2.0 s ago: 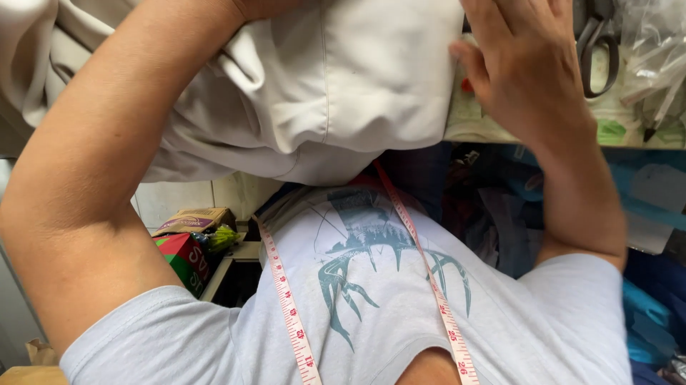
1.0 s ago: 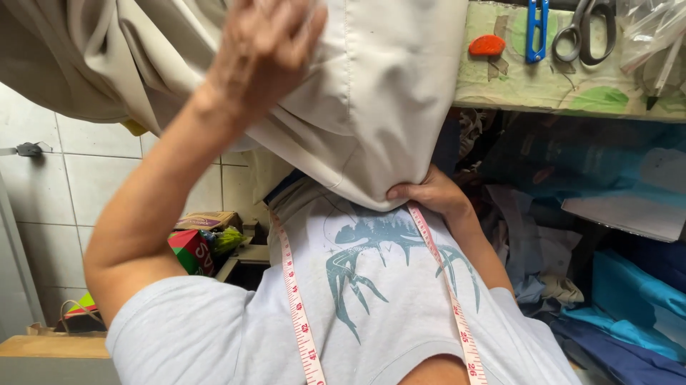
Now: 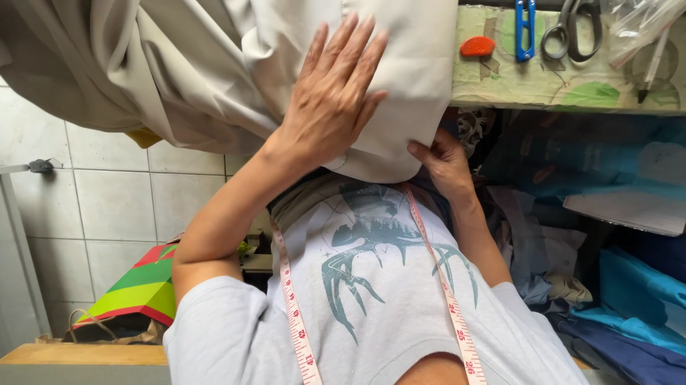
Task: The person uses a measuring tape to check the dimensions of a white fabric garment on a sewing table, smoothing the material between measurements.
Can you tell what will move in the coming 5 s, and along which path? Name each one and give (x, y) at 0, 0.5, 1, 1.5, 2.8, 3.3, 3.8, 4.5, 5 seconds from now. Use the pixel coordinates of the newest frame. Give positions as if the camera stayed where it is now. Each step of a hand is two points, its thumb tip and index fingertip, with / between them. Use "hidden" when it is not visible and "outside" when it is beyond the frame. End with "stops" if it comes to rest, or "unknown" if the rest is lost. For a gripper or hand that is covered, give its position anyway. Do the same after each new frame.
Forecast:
white fabric garment: (268, 80) (258, 51) (259, 65) stops
pink and white measuring tape: (431, 251) (427, 234) (426, 228) (414, 226) (494, 174) (408, 148) (422, 152) (445, 148) (485, 123)
left hand: (390, 90)/(384, 35) (394, 93)/(375, 15) (420, 175)/(433, 154) (417, 192)/(426, 168) (348, 181)/(339, 179) (383, 160)/(383, 158) (403, 131)/(405, 123) (418, 67)/(415, 71) (468, 53)/outside
right hand: (411, 146)/(412, 129) (420, 182)/(435, 193) (405, 211)/(393, 192) (409, 208)/(401, 211) (525, 198)/(516, 193) (420, 160)/(409, 155) (429, 128)/(419, 123) (450, 76)/(444, 75) outside

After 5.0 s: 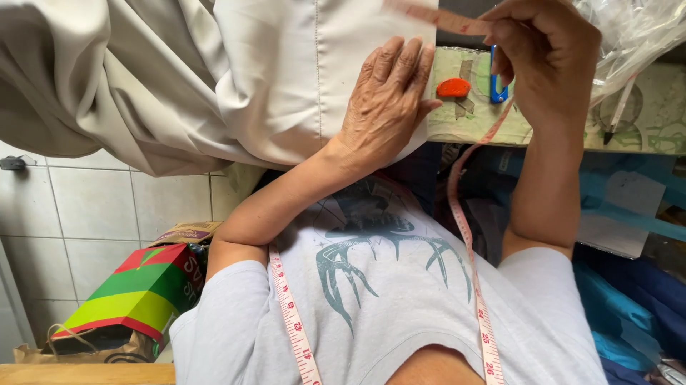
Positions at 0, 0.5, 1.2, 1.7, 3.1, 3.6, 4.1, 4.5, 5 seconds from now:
pink and white measuring tape: (461, 163) (466, 158) (463, 160) (459, 162) (449, 168) (454, 169) (453, 174) (452, 177) (448, 168)
orange tailor's chalk: (452, 88) (452, 88) (452, 88) (452, 88) (408, 30) (433, 57) (457, 82) (476, 101) (478, 103)
left hand: (445, 100)/(430, 47) (443, 98)/(435, 59) (444, 102)/(431, 48) (452, 106)/(428, 42) (446, 105)/(421, 47) (450, 104)/(428, 43) (443, 142)/(434, 87) (424, 153)/(426, 124) (426, 152)/(426, 124)
right hand: (507, 24)/(489, 24) (500, 24)/(486, 32) (501, 30)/(485, 34) (499, 37)/(510, 20) (415, 22)/(419, 23) unknown

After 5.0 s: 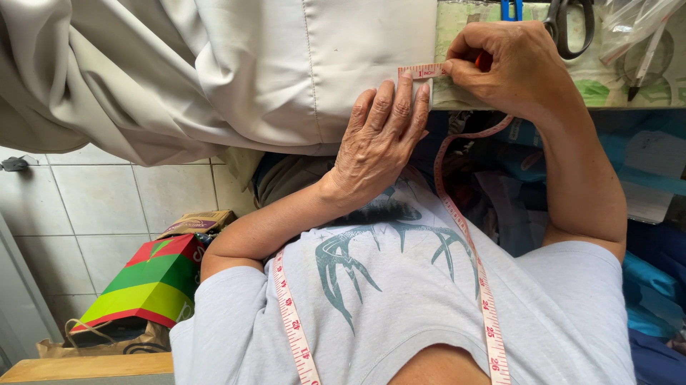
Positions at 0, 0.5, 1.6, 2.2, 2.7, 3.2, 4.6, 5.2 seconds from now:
white fabric garment: (236, 75) (236, 75) (236, 75) (236, 75) (236, 75) (276, 51) (265, 46) (250, 28)
pink and white measuring tape: (452, 137) (452, 135) (441, 139) (440, 141) (430, 153) (457, 286) stops
orange tailor's chalk: (483, 61) (480, 63) (424, 48) (430, 87) (436, 120) outside outside outside
left hand: (427, 120)/(425, 87) (444, 128)/(430, 75) (448, 126)/(426, 75) (450, 123)/(426, 78) (371, 49)/(368, 18) outside outside unknown
right hand: (451, 62)/(457, 69) (453, 62)/(458, 67) (407, 47)/(407, 44) (398, 43)/(404, 42) (439, 121)/(434, 112) outside outside outside

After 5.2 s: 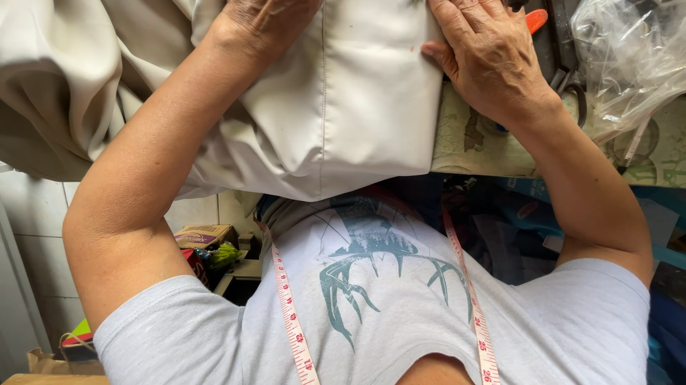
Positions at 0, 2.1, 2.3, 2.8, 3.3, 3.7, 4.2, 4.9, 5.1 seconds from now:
white fabric garment: (279, 96) (262, 166) (260, 178) (288, 167) (227, 165) (246, 174) (246, 154) stops
pink and white measuring tape: (459, 257) (459, 257) (459, 257) (459, 257) (459, 257) (459, 257) (449, 282) (450, 318) (451, 364)
right hand: (423, 42)/outside (345, 214)/(363, 173) (372, 230)/(375, 208) (379, 200)/(383, 188) (375, 187)/(382, 163) (381, 181)/(389, 155) (441, 224)/(446, 226) (450, 225)/(442, 217) (446, 271)/(442, 260)

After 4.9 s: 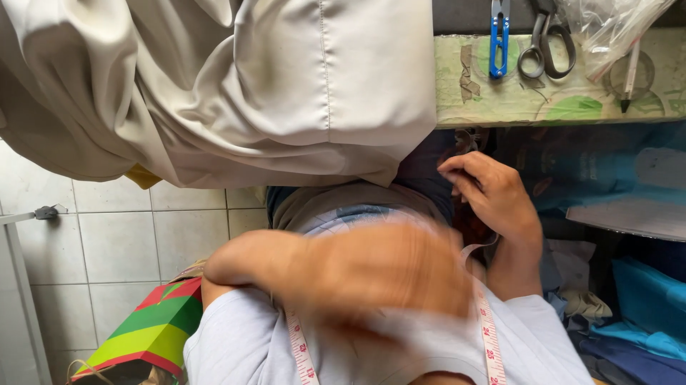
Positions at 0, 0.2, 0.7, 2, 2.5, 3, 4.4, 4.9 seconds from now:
white fabric garment: (247, 91) (247, 91) (247, 91) (265, 104) (264, 111) stops
pink and white measuring tape: (469, 248) (466, 232) (466, 142) (415, 106) (426, 103) (435, 102) (441, 97) (445, 104)
left hand: (441, 296)/(471, 250) (446, 191)/(460, 133) (351, 147)/(344, 155) (450, 120)/(420, 65) (445, 121)/(425, 78) (445, 115)/(428, 77) (458, 121)/(425, 65) (465, 129)/(426, 68)
right hand: (457, 174)/(446, 165) (456, 195)/(450, 182) (588, 149)/(579, 147) (453, 29)/(454, 35) (454, 44)/(434, 53) (461, 52)/(442, 56) (469, 52)/(450, 54) unknown

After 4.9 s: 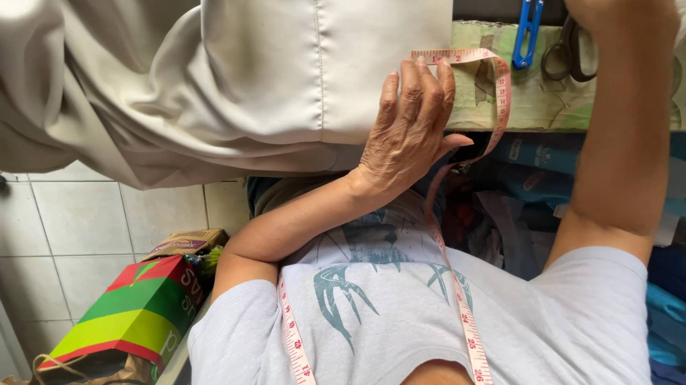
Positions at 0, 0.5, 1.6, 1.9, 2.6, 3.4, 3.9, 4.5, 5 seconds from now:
pink and white measuring tape: (488, 144) (480, 150) (481, 148) (477, 153) (452, 182) (452, 179) (452, 165) (433, 239) (433, 241)
orange tailor's chalk: hidden (468, 2) (502, 69) (510, 85) hidden hidden (485, 105) (430, 115) (426, 119)
left hand: (481, 139)/(446, 64) (479, 132)/(447, 66) (470, 138)/(445, 66) (471, 142)/(450, 70) (414, 164)/(429, 156) (422, 162)/(442, 138) (432, 164)/(444, 135) (425, 165)/(442, 138) (423, 166)/(438, 139)

